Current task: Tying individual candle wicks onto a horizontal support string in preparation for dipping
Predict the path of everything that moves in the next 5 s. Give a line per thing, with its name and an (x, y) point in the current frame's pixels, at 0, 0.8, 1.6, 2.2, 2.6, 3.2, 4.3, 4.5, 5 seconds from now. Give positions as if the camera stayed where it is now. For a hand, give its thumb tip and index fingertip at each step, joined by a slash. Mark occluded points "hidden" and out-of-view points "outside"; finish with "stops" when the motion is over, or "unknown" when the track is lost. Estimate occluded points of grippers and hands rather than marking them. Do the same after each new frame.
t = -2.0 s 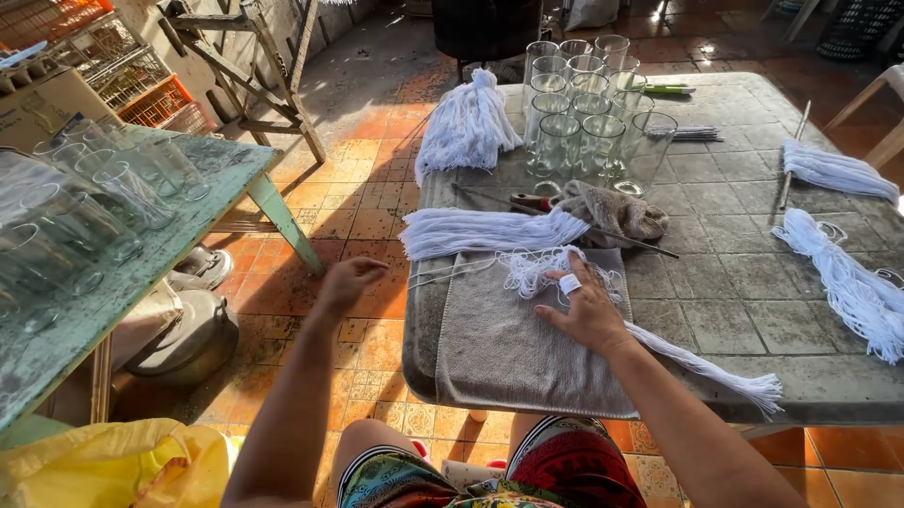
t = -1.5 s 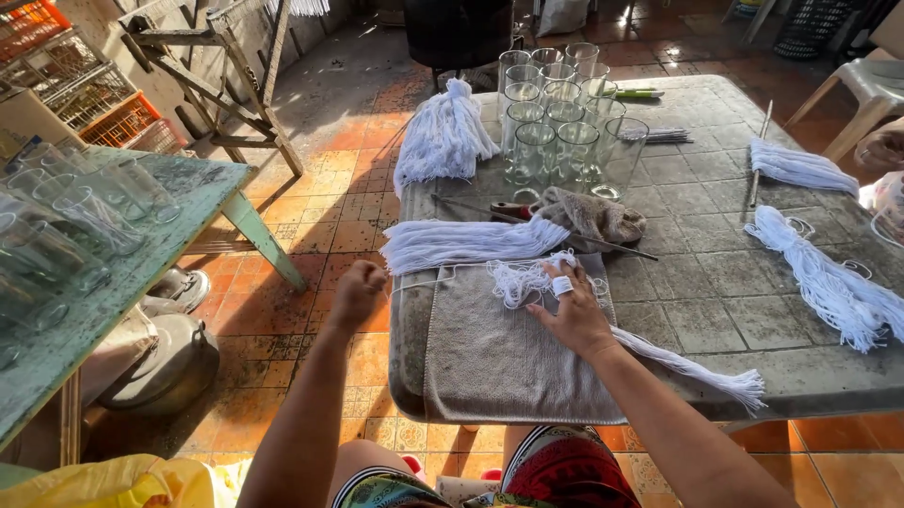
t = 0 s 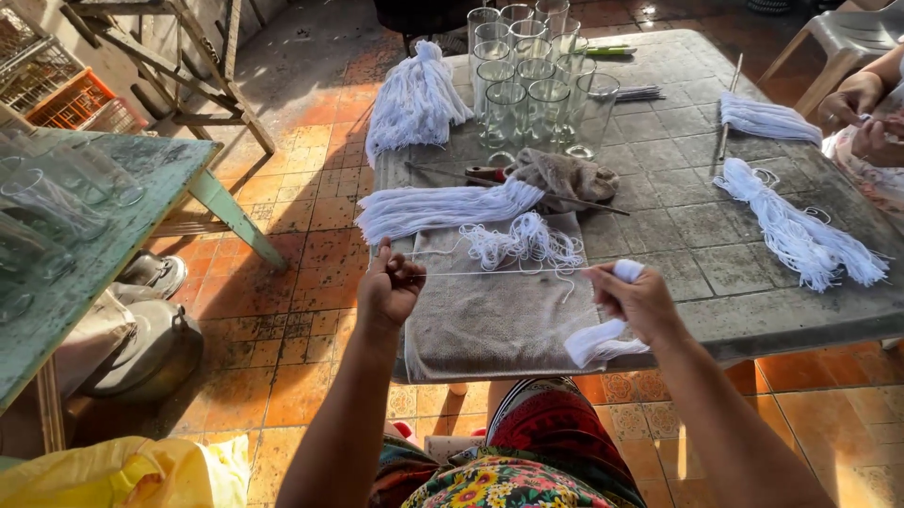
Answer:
looped bundle of white wicks: (605, 333) (651, 326) (663, 327) (680, 325) (638, 352) (566, 347) (550, 351) stops
single white wick: (501, 272) (565, 315) (540, 288) (552, 278) (500, 307) (444, 303) (517, 301) (527, 303) (525, 307)
left hand: (383, 249)/(388, 244) (493, 341)/(488, 338) (438, 288)/(435, 289) (436, 291)/(428, 292) (482, 284)/(494, 273) (524, 325)/(529, 317) (524, 305)/(524, 299) (523, 312)/(522, 302) (525, 311)/(523, 314)
right hand: (593, 273)/(593, 277) (660, 257)/(654, 260) (660, 268)/(664, 268) (697, 266)/(694, 262) (531, 312)/(538, 306) (525, 321)/(526, 316) (538, 315)/(537, 311) (539, 316)/(537, 317) (539, 318)/(533, 311)

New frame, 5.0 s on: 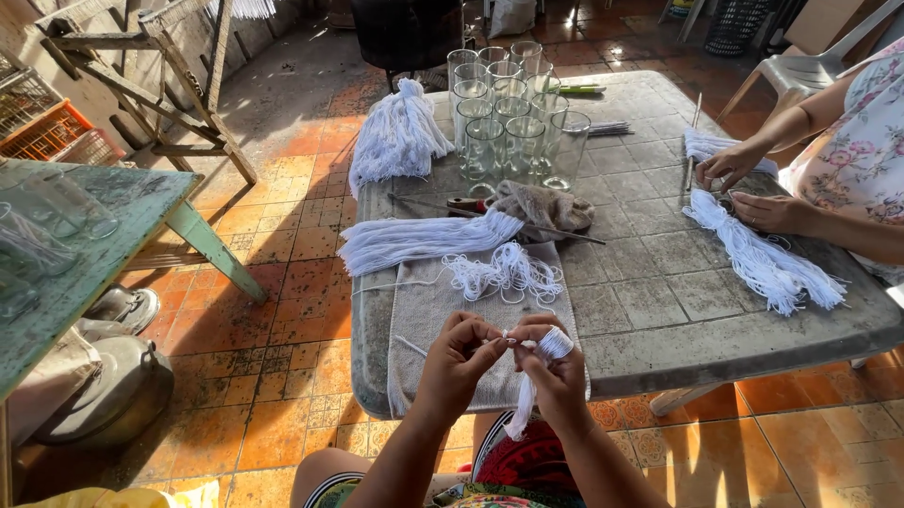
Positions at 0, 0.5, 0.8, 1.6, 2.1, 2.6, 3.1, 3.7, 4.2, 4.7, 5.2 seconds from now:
looped bundle of white wicks: (530, 381) (522, 379) (530, 380) (567, 287) (592, 247) (609, 374) (612, 372) (639, 361) (637, 354) (656, 365) (556, 327)
single white wick: (504, 337) (515, 345) (422, 354) hidden hidden hidden hidden hidden hidden hidden hidden
single white wick: hidden hidden hidden (415, 261) (417, 295) (420, 342) (510, 294) (538, 342) (511, 317) (533, 303) (437, 327)
left hand: (504, 342)/(502, 345) (509, 343)/(510, 346) (528, 354)/(531, 348) (381, 258)/(379, 260) (181, 258)/(184, 260) (524, 298)/(515, 303) (385, 284)/(391, 278) (446, 373)/(440, 369) (412, 301)/(407, 305) (409, 302)/(403, 308) (521, 317)/(534, 310)
right hand: (518, 348)/(511, 342) (548, 337)/(540, 355) (532, 385)/(521, 369) (472, 300)/(489, 261) (559, 239)/(589, 210) (549, 329)/(543, 299) (613, 304)/(610, 310) (639, 300)/(632, 303) (612, 309)/(611, 311) (667, 306)/(667, 305) (515, 332)/(514, 333)

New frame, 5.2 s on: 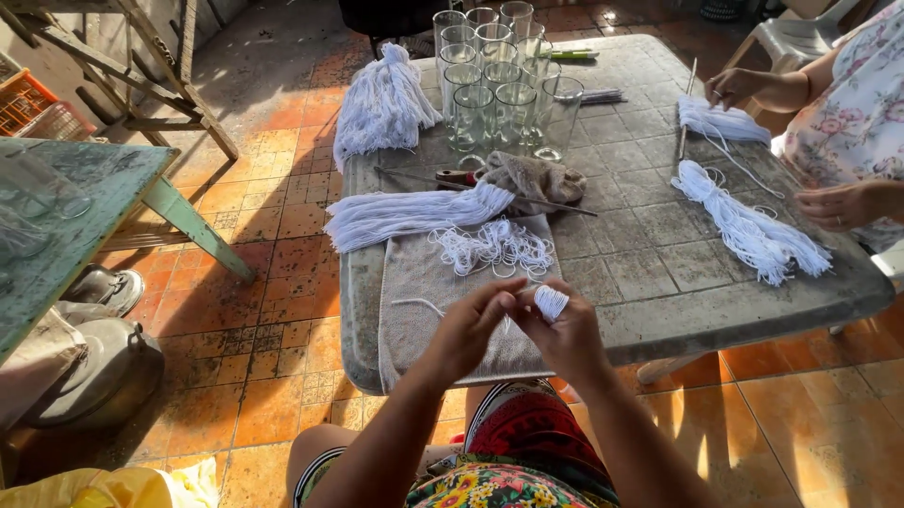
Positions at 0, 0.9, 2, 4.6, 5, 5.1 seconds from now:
looped bundle of white wicks: (551, 303) (515, 366) (526, 345) (622, 287) (621, 286) (630, 285)
tangled pile of loose white wicks: (493, 248) (493, 248) (493, 248) (511, 227) stops
single white wick: (431, 306) (494, 300) (504, 316) hidden hidden hidden
single white wick: hidden hidden hidden hidden (2, 456) (125, 409)
left hand: (516, 294)/(529, 287) (496, 303)/(496, 296) (511, 308)/(513, 307) unknown
right hand: (509, 309)/(509, 310) (511, 315)/(507, 315) (529, 316)/(534, 336) (529, 224)/(532, 227) (537, 219)/(548, 209) (556, 210)/(569, 196)

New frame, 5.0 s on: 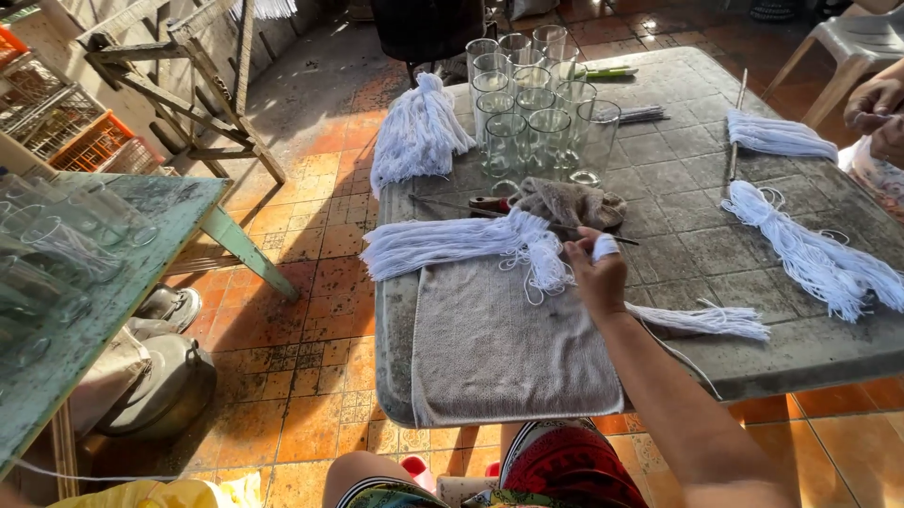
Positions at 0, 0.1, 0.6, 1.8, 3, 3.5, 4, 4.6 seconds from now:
looped bundle of white wicks: (661, 316) (671, 317) (604, 333) (631, 347) (618, 343) (600, 339) (589, 355) (582, 345)
single white wick: (64, 474) (168, 435) (570, 282) (540, 342) (511, 324) (432, 346) (425, 345) (427, 363)
left hand: (73, 255)/(82, 254) (148, 250)/(158, 255) (530, 277)/(522, 270) (455, 370)/(452, 366) (408, 328)/(399, 323) (517, 351)/(520, 347) (513, 344)/(516, 343) (523, 344)/(522, 349)
right hand: (568, 245)/(580, 234) (589, 236)/(602, 222) (594, 298)/(589, 301) (708, 285)/(699, 293) (624, 302)/(627, 306) (524, 344)/(523, 342) (522, 347)/(518, 352) (533, 348)/(536, 341)

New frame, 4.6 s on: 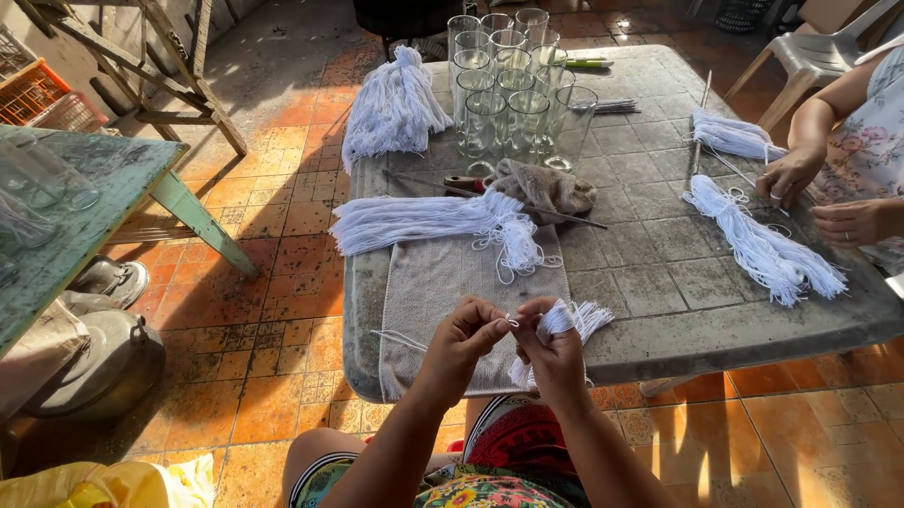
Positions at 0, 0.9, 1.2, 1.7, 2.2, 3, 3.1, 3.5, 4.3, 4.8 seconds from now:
looped bundle of white wicks: (562, 325) (576, 358) (755, 300) (611, 319) (614, 319) (589, 360) (562, 360) (602, 341) (610, 345) (612, 342)
single white wick: (410, 340) (561, 324) hidden hidden hidden hidden hidden hidden hidden hidden
single white wick: hidden hidden hidden (496, 263) (209, 342) (392, 331) (479, 331) (513, 297) (528, 304) (544, 307)
left hand: (506, 323)/(505, 327) (513, 332)/(513, 329) (485, 293)/(485, 292) (484, 267)/(488, 270) (15, 389)/(33, 374) (526, 310)/(530, 307) (495, 305)/(502, 303) (394, 295)/(396, 289) (417, 311)/(415, 313) (518, 319)/(511, 316)
right hand: (515, 327)/(519, 321) (620, 335)/(617, 334) (839, 238)/(827, 246) (504, 283)/(517, 248) (502, 284)/(522, 236) (519, 323)/(518, 314) (538, 311)/(537, 312) (623, 279)/(618, 285) (640, 290)/(641, 286) (644, 286)/(645, 274)

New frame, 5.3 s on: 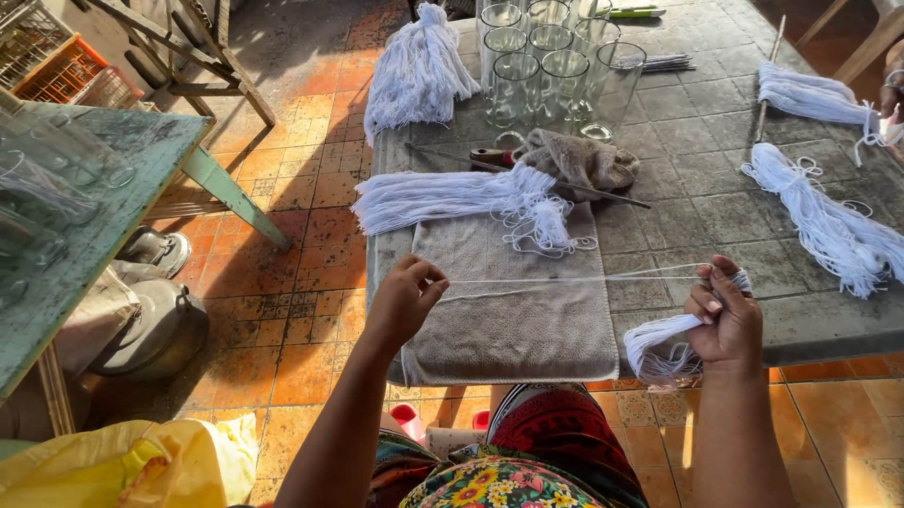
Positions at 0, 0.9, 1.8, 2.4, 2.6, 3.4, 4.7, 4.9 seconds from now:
looped bundle of white wicks: (653, 334) (664, 331) (578, 346) (592, 344) (654, 340) (576, 322) (698, 421) (683, 438)
single white wick: (572, 279) (574, 282) (472, 318) (465, 296) (480, 265) (438, 306) (411, 334) (335, 431)
left hand: (448, 284)/(444, 285) (433, 309)/(428, 302) (406, 289)/(404, 289) (340, 257)/(341, 261) (320, 262)/(319, 263) (542, 312)/(543, 290) (422, 368)/(414, 372) (340, 427)/(339, 435)
right hand: (712, 274)/(717, 262) (718, 267)/(739, 263) (539, 329)/(541, 314) (579, 309)/(575, 310) (670, 295)/(664, 292) (540, 305)/(535, 299) (701, 401)/(681, 391) (644, 414)/(635, 406)

